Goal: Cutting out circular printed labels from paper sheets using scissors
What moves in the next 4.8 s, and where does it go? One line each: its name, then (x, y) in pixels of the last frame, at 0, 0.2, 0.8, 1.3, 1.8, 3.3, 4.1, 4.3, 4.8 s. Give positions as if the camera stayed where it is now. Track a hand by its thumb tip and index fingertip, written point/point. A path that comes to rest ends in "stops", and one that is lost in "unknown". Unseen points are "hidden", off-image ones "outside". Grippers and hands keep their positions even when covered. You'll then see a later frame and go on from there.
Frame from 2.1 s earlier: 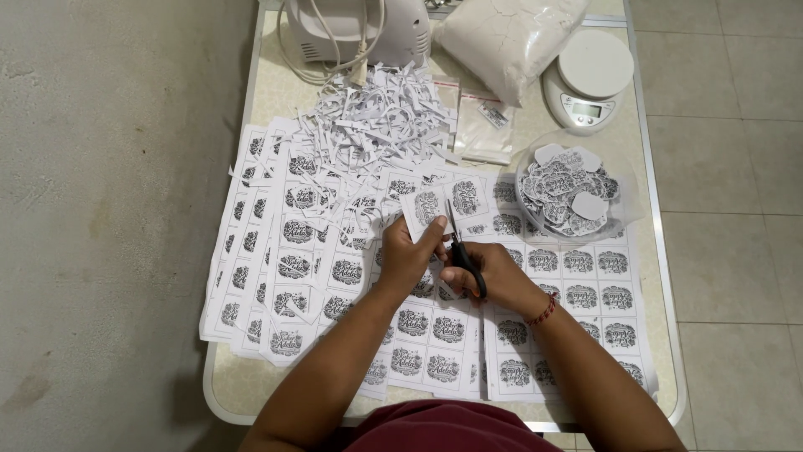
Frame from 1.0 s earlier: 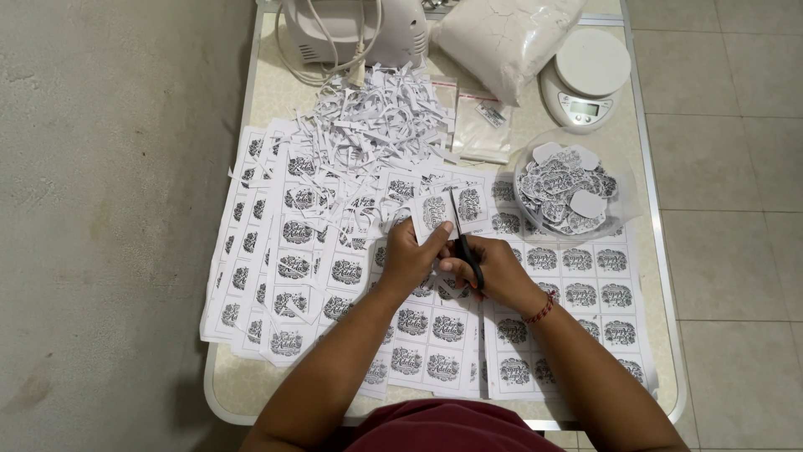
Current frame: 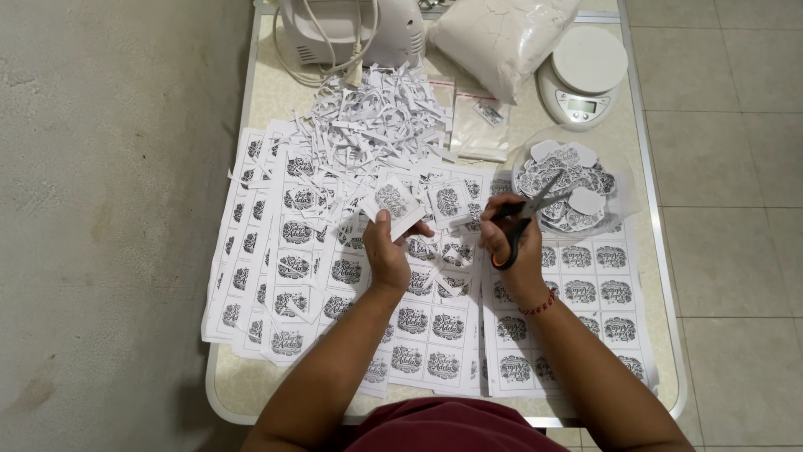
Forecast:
black and orange scissors: (524, 213) (544, 212) (516, 206) (508, 205) (507, 205) (520, 248) (513, 240) (498, 247) (459, 240)
strip of printed labels: hidden hidden (385, 288) (385, 287) (387, 278) (441, 167) (435, 201) (417, 211) (362, 201)
square printed label: (391, 203) (417, 201) (443, 207) (443, 207) (443, 207) (443, 207) hidden hidden hidden
left hand: (382, 215)/(414, 219) (422, 217)/(422, 201) (392, 203)/(384, 174) (396, 218)/(377, 171) (399, 189)/(367, 163) (335, 152)/(331, 154) (461, 223)/(455, 222) (459, 221)/(452, 250) (407, 206)/(419, 211)
right hand: (485, 220)/(494, 200) (504, 213)/(516, 195) (481, 211)/(485, 197) (477, 209)/(478, 197) (475, 209)/(476, 198) (533, 248)/(483, 251) (492, 221)/(495, 204) (473, 227)/(474, 209) (441, 258)/(436, 259)

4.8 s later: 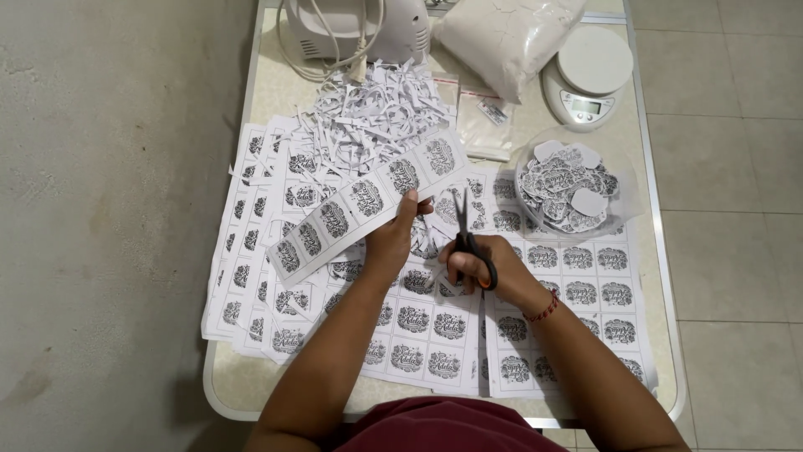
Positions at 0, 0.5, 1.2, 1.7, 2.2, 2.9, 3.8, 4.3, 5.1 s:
black and orange scissors: (465, 241) (461, 245) (461, 243) (460, 241) (464, 240) (464, 237) (468, 235) (470, 235) (474, 226)
strip of printed labels: (368, 200) (384, 205) (383, 206) (381, 208) (385, 210) (387, 210) (381, 213) (374, 215) (363, 215)
left hand: (414, 205)/(425, 210) (433, 220)/(440, 221) (428, 218)/(437, 220) (432, 221)/(443, 222) (434, 224)/(443, 227) (439, 227)/(444, 226) (447, 229)/(441, 217) (436, 230)/(435, 221) (433, 209)/(442, 223)
right hand: (448, 259)/(442, 260) (445, 266)/(445, 269) (440, 264)/(448, 268) (440, 262)/(449, 267) (443, 257)/(450, 264) (443, 252)/(450, 263) (444, 248)/(453, 261) (445, 243)/(456, 259) (454, 238)/(447, 243)

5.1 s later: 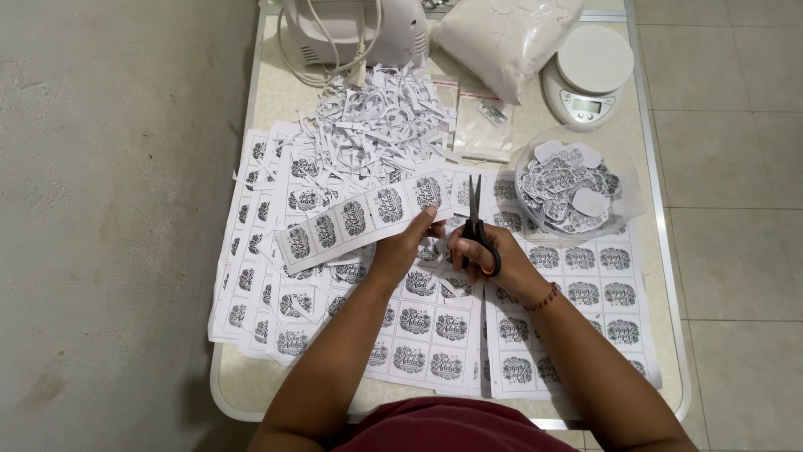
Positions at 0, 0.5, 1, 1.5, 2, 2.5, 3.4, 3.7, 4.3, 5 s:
black and orange scissors: (474, 227) (473, 221) (465, 223) (470, 226) (470, 223) (464, 233) (468, 221) (476, 220) (512, 205) (452, 244)
strip of printed labels: (364, 218) (366, 208) (367, 208) (366, 211) (369, 214) (366, 213) (376, 201) (380, 199) (398, 201) (383, 205)
left hand: (433, 211)/(443, 225) (436, 208)/(436, 235) (436, 210)/(437, 237) (433, 211)/(437, 225) (435, 209)/(438, 230) (435, 210)/(439, 227) (445, 197)/(437, 214) (446, 219)/(435, 198) (441, 221)/(432, 251) (434, 205)/(435, 231)
right hand: (455, 240)/(448, 244) (452, 239)/(446, 240) (442, 243)/(442, 242) (447, 241)/(446, 242) (458, 240)/(450, 246) (450, 256)/(444, 255) (441, 235)/(448, 243) (448, 231)/(459, 243) (480, 218)/(490, 227) (432, 269)/(441, 265)

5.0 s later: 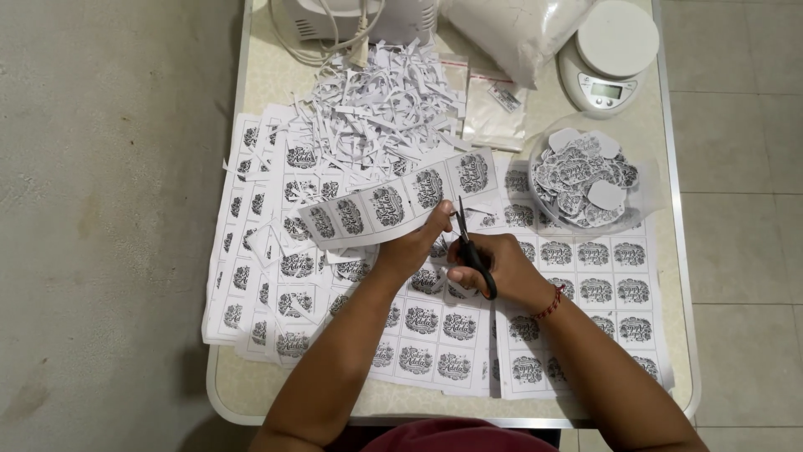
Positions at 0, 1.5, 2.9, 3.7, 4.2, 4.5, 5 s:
black and orange scissors: (467, 246) (469, 237) (481, 228) (483, 226) (518, 212) (494, 225) (464, 250)
strip of printed labels: (394, 205) (407, 205) (397, 201) (395, 200) (423, 199) (409, 190) (394, 192)
left hand: (449, 206)/(449, 232) (461, 215)/(455, 244) (450, 211)/(453, 234) (451, 210)/(455, 234) (449, 211)/(454, 231) (437, 198)/(446, 229) (422, 191)/(438, 221)
right hand: (447, 273)/(454, 266) (446, 262)/(463, 263) (454, 246)/(462, 249) (458, 241)/(464, 245) (487, 222)/(494, 233) (469, 244)/(466, 240) (444, 278)/(452, 268)

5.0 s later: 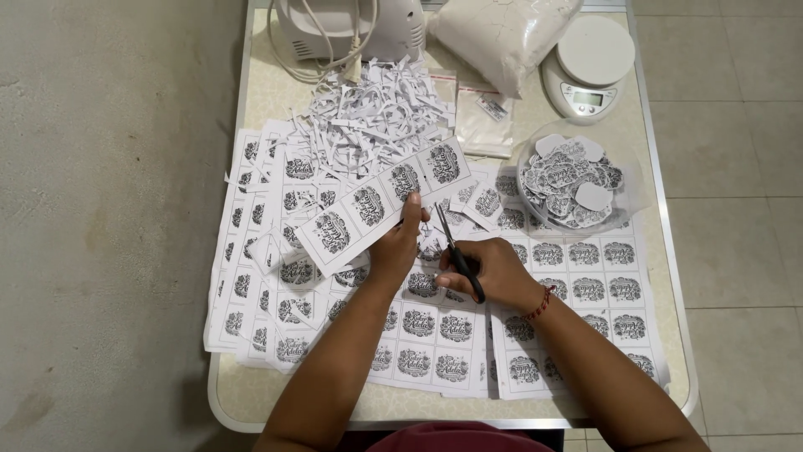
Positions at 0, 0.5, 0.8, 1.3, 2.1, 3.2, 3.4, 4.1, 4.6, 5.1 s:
black and orange scissors: (454, 252) (460, 245) (459, 243) (460, 241) (463, 240) (467, 236) (467, 235) (470, 234) (500, 217) (472, 236)
strip of printed labels: (385, 198) (404, 201) (405, 200) (406, 202) (409, 201) (403, 211) (401, 211) (403, 212) (415, 215) (412, 188)
left hand: (412, 197)/(428, 225) (435, 203)/(442, 232) (434, 201)/(440, 231) (435, 202)/(442, 233) (437, 206)/(443, 234) (446, 218)/(446, 238) (448, 215)/(447, 236) (449, 217)/(448, 237) (463, 219)/(459, 240) (424, 200)/(434, 233)
right hand: (435, 280)/(444, 271) (441, 269)/(446, 267) (442, 266)/(451, 267) (441, 265)/(451, 265) (442, 264)/(451, 263) (448, 253)/(459, 260) (447, 254)/(456, 259) (448, 249)/(456, 254) (470, 228)/(474, 227) (448, 258)/(443, 246)

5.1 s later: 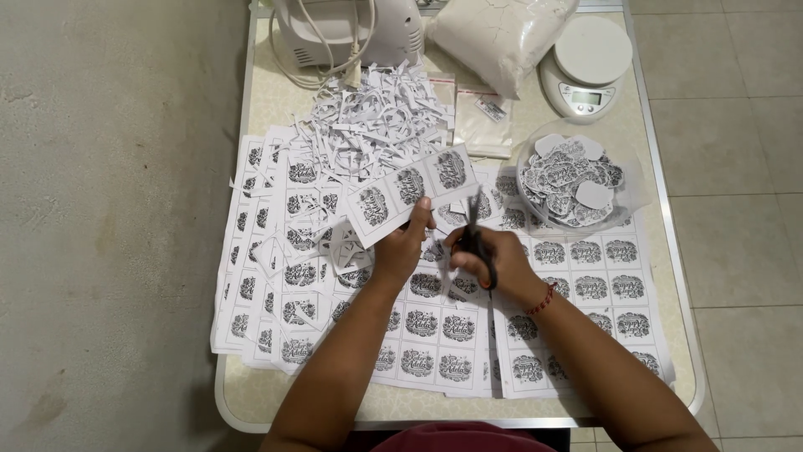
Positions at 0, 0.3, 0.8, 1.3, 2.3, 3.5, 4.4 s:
black and orange scissors: (472, 236) (460, 249) (459, 248) (459, 245) (463, 242) (468, 237) (503, 218)
strip of printed labels: (412, 190) (415, 192) (426, 196) (426, 196) (435, 201) (426, 212) (426, 215)
left hand: (423, 202)/(434, 234) (430, 204)/(438, 232) (444, 209)/(447, 233) (441, 209)/(446, 235) (448, 224)/(450, 251) (458, 233)/(451, 262) (468, 220)/(462, 253)
right hand: (448, 258)/(444, 247) (438, 275)/(445, 261) (438, 272)/(451, 265) (437, 269)/(451, 265) (439, 265)/(460, 265) (446, 253)/(463, 258) (463, 230)/(470, 210)

